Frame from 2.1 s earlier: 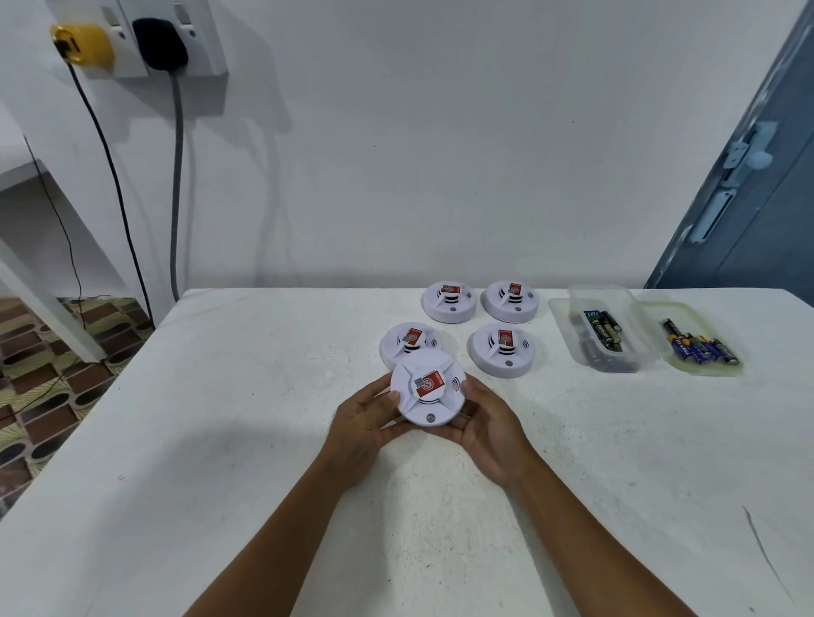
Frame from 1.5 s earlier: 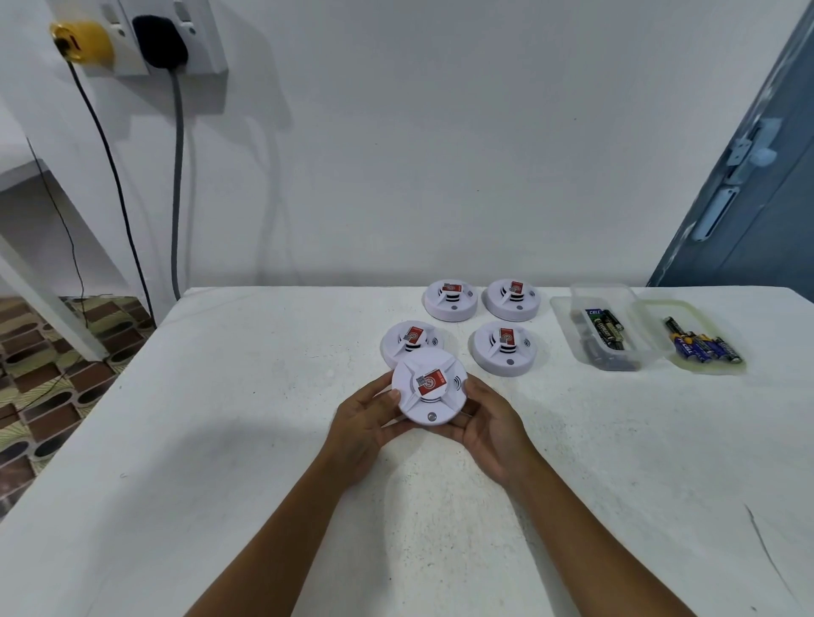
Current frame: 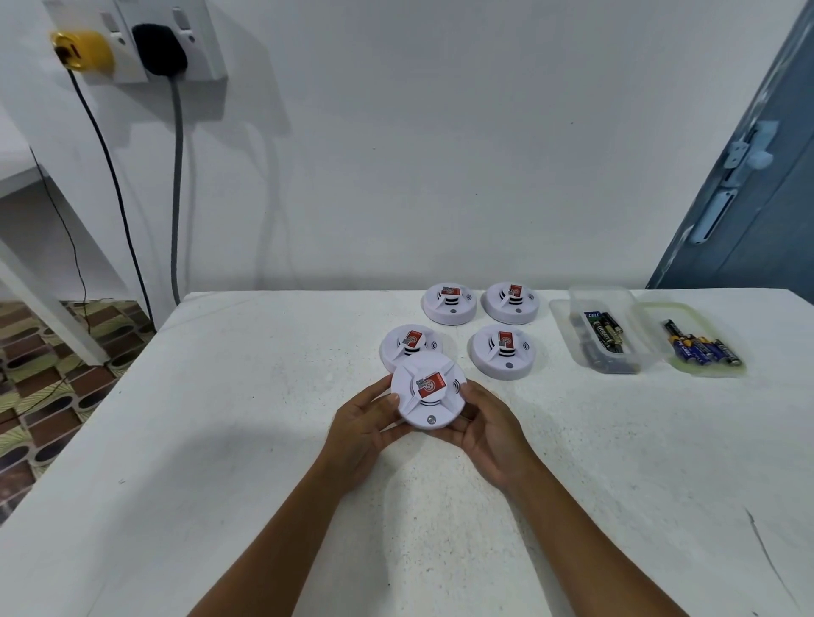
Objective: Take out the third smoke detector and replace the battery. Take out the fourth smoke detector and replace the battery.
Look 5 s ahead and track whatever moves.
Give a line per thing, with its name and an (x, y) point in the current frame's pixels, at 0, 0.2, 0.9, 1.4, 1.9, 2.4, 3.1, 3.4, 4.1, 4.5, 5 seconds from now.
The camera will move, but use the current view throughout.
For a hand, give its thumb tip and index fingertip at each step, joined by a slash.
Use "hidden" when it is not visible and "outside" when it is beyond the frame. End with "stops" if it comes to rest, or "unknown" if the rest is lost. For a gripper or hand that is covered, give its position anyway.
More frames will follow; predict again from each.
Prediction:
white round smoke detector: (430, 389) (429, 389) (429, 390) (429, 391) (428, 378) (394, 290) (381, 306) (390, 303) (381, 305) stops
white round smoke detector: (449, 303) (449, 303) (449, 303) (449, 303) (449, 303) (449, 303) (449, 303) (447, 305) (439, 273) (425, 265) (428, 268)
left hand: (397, 399)/(400, 382) (397, 398)/(400, 382) (397, 398)/(401, 380) (397, 397)/(400, 381) (398, 383)/(407, 369) (369, 285)/(381, 286) (355, 278)/(358, 277) (402, 306)/(394, 281) (421, 257)/(415, 247) (414, 228)/(448, 244) (417, 227)/(449, 242)
right hand: (457, 385)/(436, 379) (456, 385)/(437, 379) (456, 385)/(437, 380) (458, 387)/(438, 381) (458, 372)/(438, 372) (398, 316)/(385, 258) (373, 325)/(377, 282) (426, 295)/(420, 268) (431, 296)/(430, 236) (449, 217)/(446, 192) (427, 277)/(430, 239)

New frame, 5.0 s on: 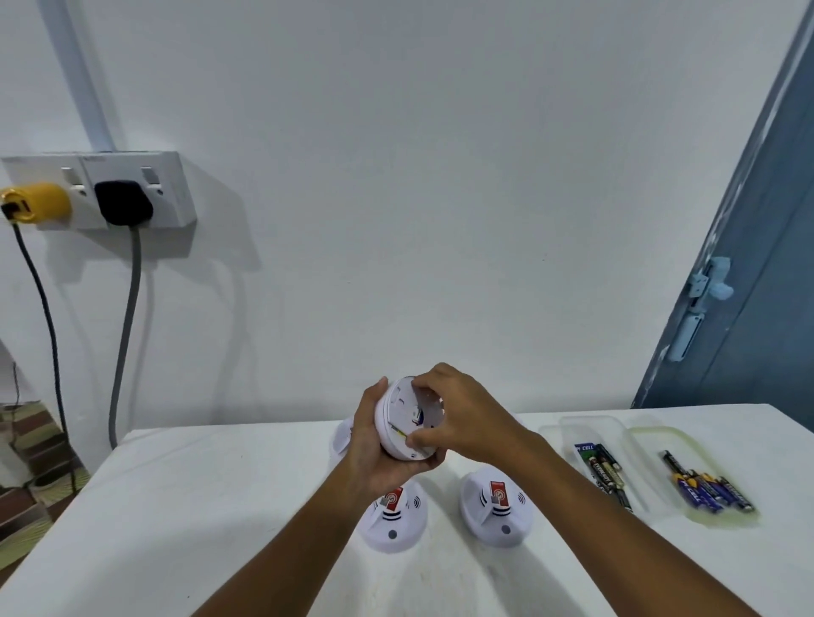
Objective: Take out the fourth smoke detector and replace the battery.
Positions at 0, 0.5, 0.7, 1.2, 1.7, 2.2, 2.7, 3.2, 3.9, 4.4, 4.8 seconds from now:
white round smoke detector: (407, 419) (402, 432) (393, 439) (386, 451) (434, 433) (662, 436) (743, 432) (738, 439) (731, 442) (680, 434) (671, 434)
white mounting plate: (415, 415) (417, 423) (428, 468) outside stops
black AA battery: hidden hidden hidden (407, 464) (458, 444) (694, 444) (781, 438) (783, 444) (773, 452) (718, 466) (695, 460)
blue and yellow AA battery: hidden hidden hidden (399, 458) (450, 440) (686, 439) (773, 433) (768, 442) (760, 446) (703, 437) (695, 436)
left hand: (394, 378)/(430, 390) (395, 392)/(430, 408) (381, 400)/(426, 422) (374, 419)/(413, 432) (431, 402)/(460, 411) (651, 402)/(685, 415) (719, 401)/(780, 410) (723, 404)/(767, 414) (722, 409)/(753, 417) (680, 405)/(692, 411) (670, 404)/(684, 411)
right hand: (407, 438)/(409, 388) (406, 447)/(419, 392) (421, 504)/(425, 441) outside/(425, 597) (467, 518)/(462, 483) (729, 446)/(727, 439) (784, 451)/(763, 420) (785, 465)/(786, 431) (761, 439)/(782, 432) (709, 450)/(715, 444) (710, 438)/(694, 434)

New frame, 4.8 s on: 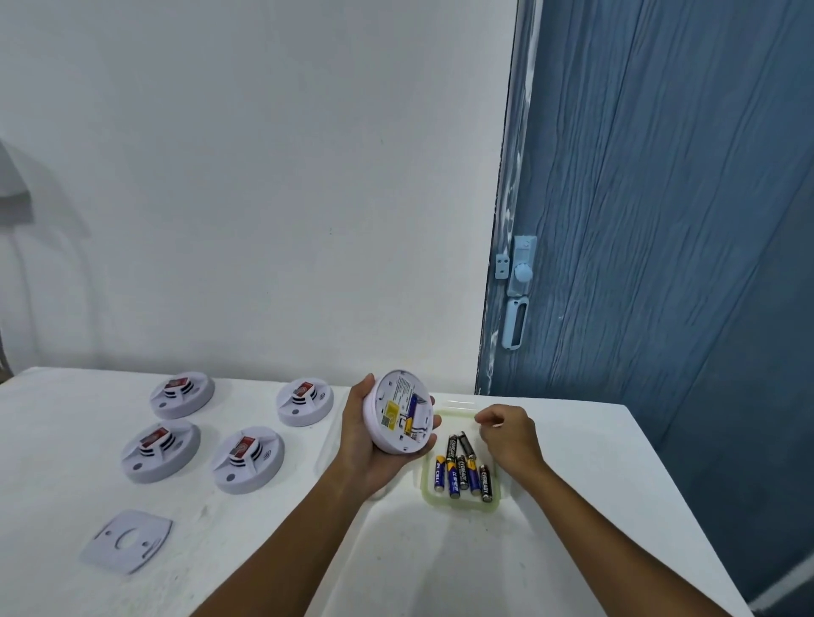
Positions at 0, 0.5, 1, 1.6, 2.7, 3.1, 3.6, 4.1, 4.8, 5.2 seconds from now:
white round smoke detector: (398, 411) (408, 411) (403, 413) (396, 415) (352, 415) (304, 395) (294, 396) (296, 392) stops
blue and yellow AA battery: (411, 415) (420, 418) (415, 419) (411, 418) (437, 444) hidden hidden hidden hidden hidden
black AA battery with white lettering: hidden hidden hidden hidden hidden hidden (348, 449) (351, 407) (324, 394) (321, 394)
left hand: (378, 378)/(422, 391) (386, 377)/(433, 388) (380, 378)/(425, 390) (374, 383)/(416, 394) (332, 381)/(373, 392) (293, 361)/(336, 379) (276, 363)/(320, 380) (277, 360)/(321, 373) (280, 357)/(324, 370) (276, 356)/(316, 367)
right hand: (489, 427)/(475, 421) (417, 428)/(415, 407) (420, 426)/(411, 412) (421, 426)/(402, 409) (448, 428)/(439, 425) (378, 423)/(361, 424) (350, 451)/(348, 450) (351, 407)/(351, 395) (327, 379)/(338, 375) (337, 383)/(320, 367)

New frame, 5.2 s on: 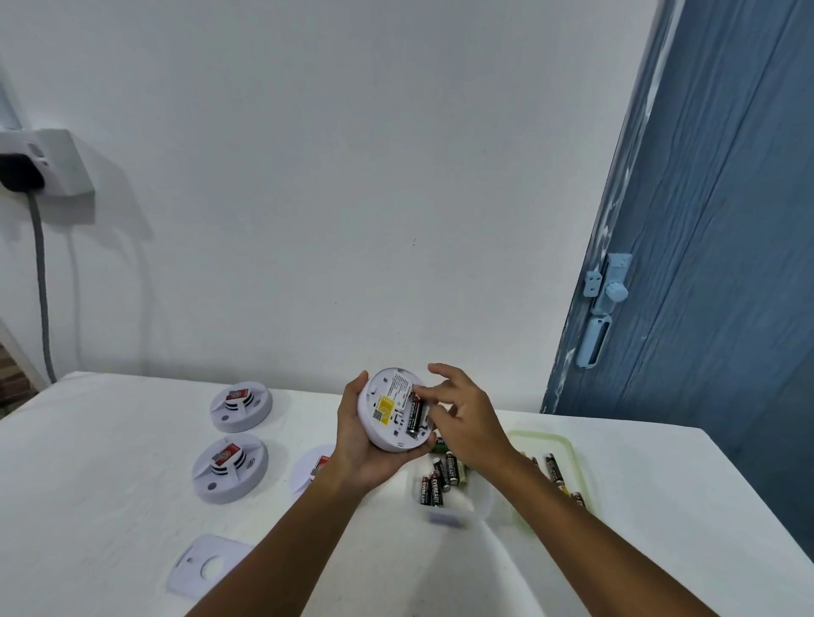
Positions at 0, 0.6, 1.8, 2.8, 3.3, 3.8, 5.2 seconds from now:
white round smoke detector: (396, 410) (390, 415) (377, 414) (393, 408) (412, 414) (407, 437) (92, 542)
black AA battery with white lettering: (416, 415) (409, 423) (395, 419) (408, 409) (427, 414) (422, 440) (106, 545)
black AA battery with white lettering: (425, 491) (425, 491) (440, 432) (416, 411) (436, 417) (432, 445) (98, 552)
left hand: (370, 373)/(414, 386) (364, 379)/(411, 394) (355, 382)/(403, 395) (372, 376)/(417, 389) (392, 380)/(435, 391) (382, 402)/(430, 412) (56, 513)/(163, 502)
right hand: (432, 403)/(413, 386) (457, 433)/(415, 396) (444, 431)/(454, 421) (397, 423)/(427, 384) (415, 429)/(431, 388) (458, 408)/(445, 413) (186, 601)/(206, 546)

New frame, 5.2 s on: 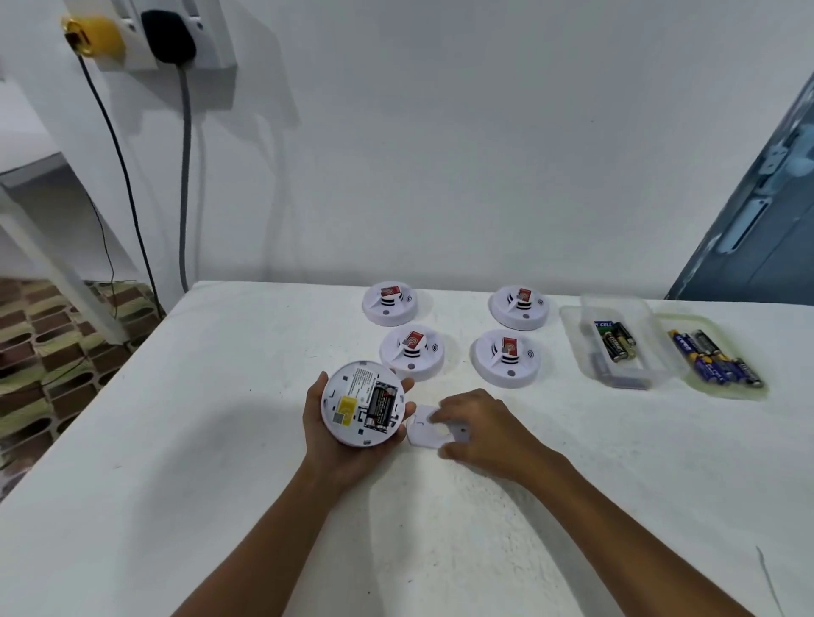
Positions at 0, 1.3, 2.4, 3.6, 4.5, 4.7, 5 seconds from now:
white mounting plate: (436, 427) (370, 401) stops
right hand: (436, 450)/(428, 411) (371, 422)/(367, 372) (367, 420)/(358, 360) (366, 416)/(355, 361) (370, 419)/(365, 370) (366, 421)/(371, 375) (362, 419)/(374, 373)

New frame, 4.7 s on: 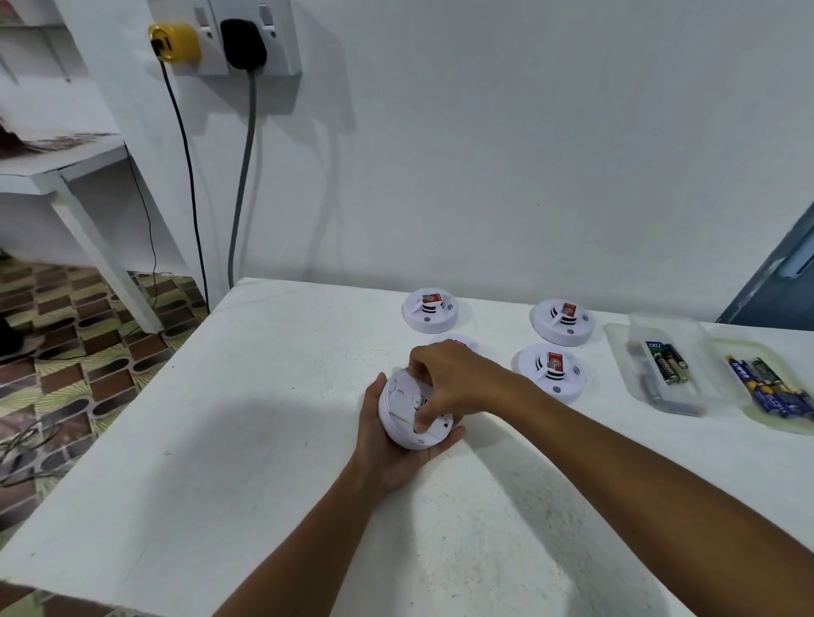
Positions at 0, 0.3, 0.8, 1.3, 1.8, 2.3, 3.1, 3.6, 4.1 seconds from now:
white round smoke detector: (416, 408) (419, 408) (426, 398) (484, 353) (487, 388) (492, 393) (492, 392) (487, 394) (486, 394)
white mounting plate: (417, 406) (420, 406) (436, 397) hidden hidden hidden hidden hidden hidden
left hand: (393, 374)/(433, 373) (395, 372)/(437, 376) (402, 356)/(451, 369) (436, 343)/(436, 328) (452, 400)/(457, 380) (459, 401)/(459, 381) (459, 398)/(460, 379) (453, 398)/(457, 381) (450, 400)/(457, 383)
right hand: (412, 428)/(418, 382) (409, 426)/(420, 380) (437, 409)/(433, 375) (491, 385)/(488, 356) (488, 425)/(497, 382) (490, 427)/(498, 385) (490, 425)/(499, 383) (527, 395)/(500, 390) (524, 395)/(497, 391)

